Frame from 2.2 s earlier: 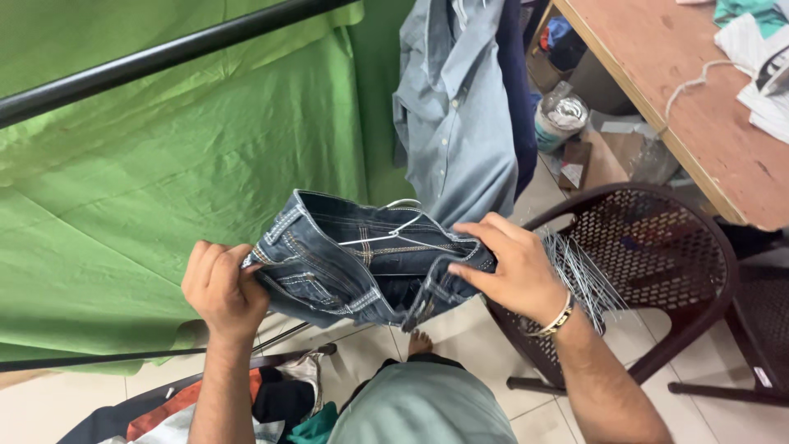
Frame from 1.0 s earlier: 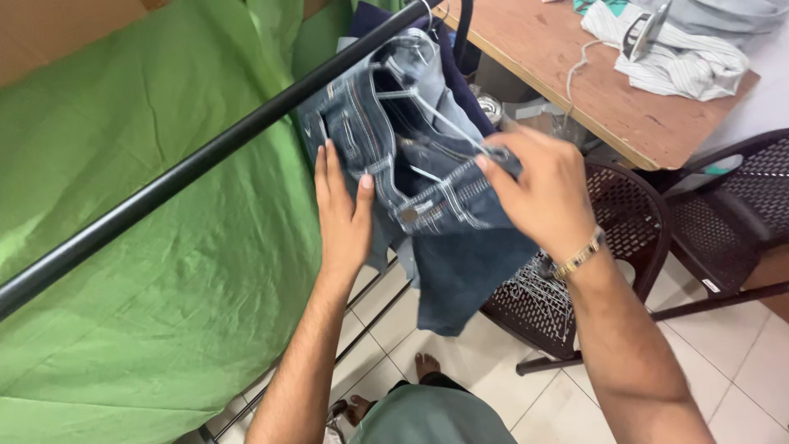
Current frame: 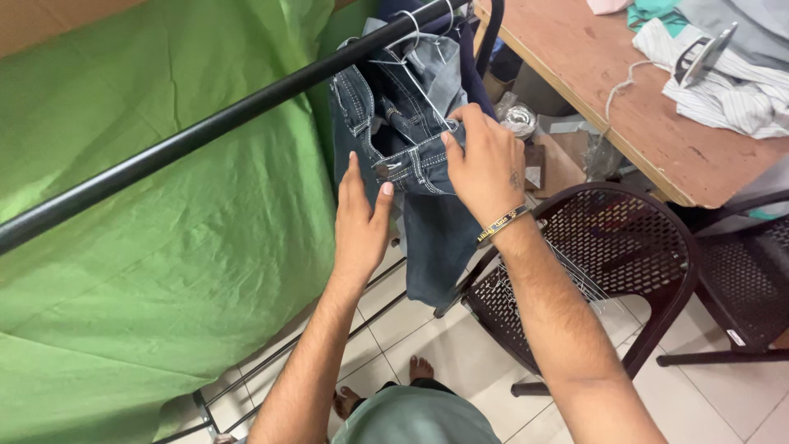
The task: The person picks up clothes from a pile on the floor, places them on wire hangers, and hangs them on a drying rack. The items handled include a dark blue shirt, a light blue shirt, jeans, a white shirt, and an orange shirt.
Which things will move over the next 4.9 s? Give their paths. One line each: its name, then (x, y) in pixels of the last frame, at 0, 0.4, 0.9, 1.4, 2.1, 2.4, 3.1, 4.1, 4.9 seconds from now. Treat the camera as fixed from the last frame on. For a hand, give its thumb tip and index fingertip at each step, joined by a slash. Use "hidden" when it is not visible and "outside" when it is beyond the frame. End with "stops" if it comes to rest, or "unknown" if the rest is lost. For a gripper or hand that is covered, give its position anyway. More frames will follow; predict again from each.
blue denim jeans: (413, 166) (408, 170) (407, 179) (449, 157) stops
wire hanger: (407, 64) (404, 69) (393, 73) (388, 87) hidden hidden hidden hidden hidden
white shirt with blue checked collar: hidden hidden outside outside outside outside outside outside (292, 425)
left hand: (388, 186)/(350, 155) (386, 198)/(345, 171) (390, 218)/(349, 196) (346, 280)/(304, 269) outside outside outside outside (223, 313)/(194, 304)
right hand: (445, 136)/(457, 120) (447, 139)/(455, 121) (435, 151)/(437, 128) (429, 249)/(442, 217) outside outside outside (346, 362)/(325, 363) (383, 349)/(372, 344)

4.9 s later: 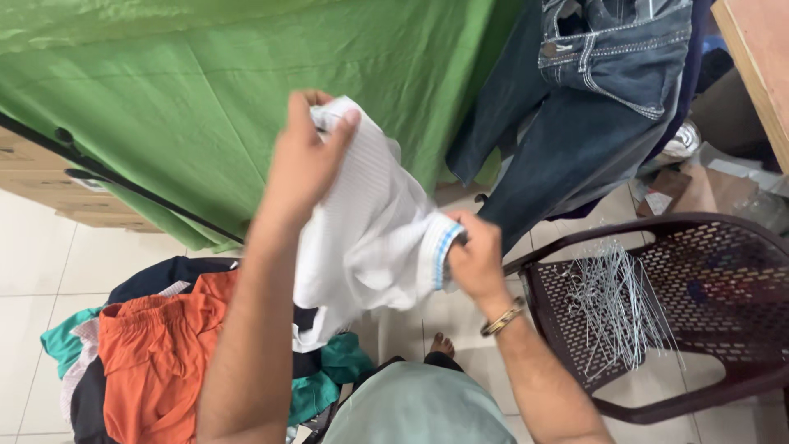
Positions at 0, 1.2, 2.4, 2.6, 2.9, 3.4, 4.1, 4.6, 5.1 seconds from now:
white shirt with blue checked collar: (364, 228) (544, 325) (631, 264) (627, 266) (624, 268) (630, 267) (614, 285) (585, 313) (484, 302)
wire hanger: hidden hidden hidden hidden hidden (657, 258) (609, 268) (605, 266) (491, 222)
left hand: (348, 114)/(324, 100) (524, 303)/(543, 261) (605, 263)/(609, 255) (603, 266)/(607, 259) (603, 268)/(605, 262) (603, 266)/(603, 258) (590, 285)/(579, 265) (575, 297)/(569, 271) (485, 247)/(483, 245)
right hand: (446, 232)/(439, 223) (563, 283)/(574, 263) (635, 297)/(639, 296) (625, 294)/(630, 295) (650, 286)/(651, 285) (662, 289)/(660, 288) (609, 322)/(604, 320) (599, 347)/(591, 345) (507, 356)/(514, 310)

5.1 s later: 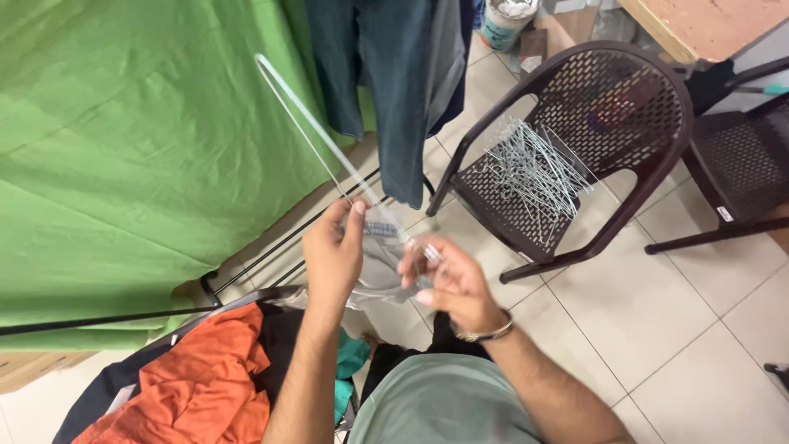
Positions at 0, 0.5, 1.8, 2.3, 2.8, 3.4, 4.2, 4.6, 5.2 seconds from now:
white shirt with blue checked collar: (376, 257) (317, 268) (318, 212) (305, 213) (361, 193) (340, 204) (324, 239) (344, 231) (358, 232)
wire hanger: (351, 179) (362, 142) (362, 205) (336, 180) hidden hidden (366, 218) (379, 202) (375, 185)
left hand: (361, 204)/(364, 203) (327, 248)/(314, 192) (286, 146)/(275, 138) (229, 150)/(230, 135) (295, 142)/(274, 126) (225, 166)/(211, 181) (207, 186)/(203, 181) (204, 196)/(202, 180) (278, 198)/(269, 178)
right hand: (421, 293)/(411, 248) (420, 207)/(397, 166) (424, 213)/(413, 203) (421, 191)/(375, 182) (420, 197)/(389, 190) (437, 169)/(416, 164) (417, 203)/(393, 196) (439, 188)/(410, 181) (382, 185)/(364, 179)

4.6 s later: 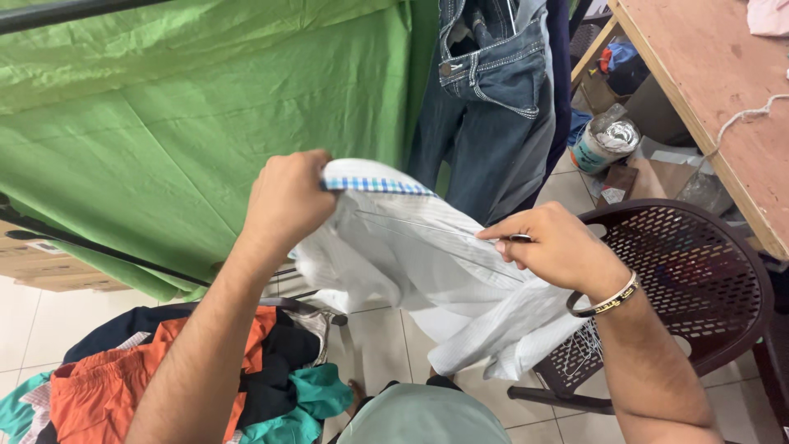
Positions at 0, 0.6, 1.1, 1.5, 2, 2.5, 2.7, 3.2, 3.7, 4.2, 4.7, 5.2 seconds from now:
white shirt with blue checked collar: (413, 253) (424, 258) (429, 244) (427, 238) (383, 235) (379, 244) (388, 261) (381, 274) (381, 276) (379, 253) (384, 239) (391, 232)
wire hanger: (450, 241) (452, 226) (463, 214) (447, 208) (380, 192) (357, 203) (365, 221) (377, 239) (360, 233) (356, 214) (367, 206) (375, 183)
left hand: (321, 186)/(324, 174) (372, 208)/(372, 190) (390, 257)/(355, 212) (342, 188)/(355, 171) (268, 208)/(280, 191) (282, 231)/(273, 236) (286, 247)/(281, 244) (279, 248)/(275, 244) (271, 244)/(269, 237) (280, 240)/(267, 242) (282, 225)/(266, 233) (292, 215)/(286, 211)
right hand: (506, 247)/(482, 233) (458, 227)/(444, 217) (460, 202)/(451, 192) (440, 197)/(438, 178) (503, 227)/(505, 189) (507, 195)/(500, 168) (542, 175)/(541, 159) (433, 237)/(409, 221) (434, 243)/(409, 241) (461, 182)/(458, 167) (479, 160)/(491, 146) (420, 232)/(430, 228)

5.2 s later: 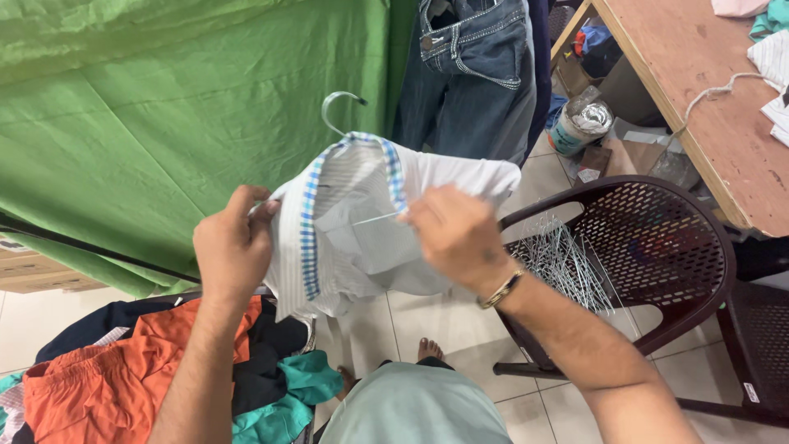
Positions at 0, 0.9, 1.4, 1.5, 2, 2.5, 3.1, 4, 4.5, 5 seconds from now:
white shirt with blue checked collar: (376, 216) (366, 227) (364, 231) (364, 222) (377, 211) (373, 220) (359, 238) (386, 270) (380, 262) (382, 255)
wire hanger: (357, 166) (357, 178) (358, 181) (354, 177) (347, 176) (338, 164) (367, 176) (401, 211) stops
left hand: (272, 202)/(265, 198) (212, 218)/(226, 199) (204, 213)/(231, 204) (211, 212)/(235, 196) (242, 230)/(251, 216) (249, 224)/(256, 213) (270, 223)/(276, 210) (305, 191)/(305, 181) (332, 230)/(327, 216) (353, 212)/(342, 207)
right hand: (406, 214)/(416, 210) (503, 121)/(504, 112) (506, 130)/(501, 121) (488, 160)/(491, 150) (396, 235)/(401, 226) (375, 264)/(378, 253) (421, 193)/(438, 128) (376, 204)/(378, 202) (384, 201)/(381, 201) (384, 213)/(371, 197)

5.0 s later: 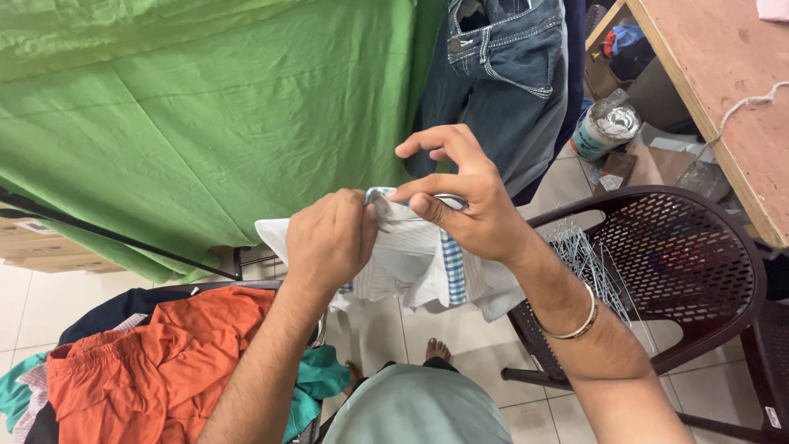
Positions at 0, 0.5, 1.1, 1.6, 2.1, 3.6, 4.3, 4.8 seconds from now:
white shirt with blue checked collar: (401, 253) (417, 249) (422, 267) (375, 236) (328, 269) (454, 23) (486, 4) outside
wire hanger: (425, 210) (437, 199) (438, 209) (373, 175) (335, 207) outside outside outside
left hand: (373, 208)/(362, 203) (399, 218)/(389, 207) (378, 229)/(380, 212) (323, 216)/(318, 207) (320, 239)/(316, 246) (500, 7)/(485, 25) outside (502, 14)/(496, 25)
right hand: (407, 211)/(393, 195) (412, 187)/(394, 162) (407, 207)/(387, 191) (484, 141)/(482, 121) (369, 257)/(370, 243) (515, 61)/(538, 13) (513, 59)/(536, 15) (512, 65)/(537, 35)

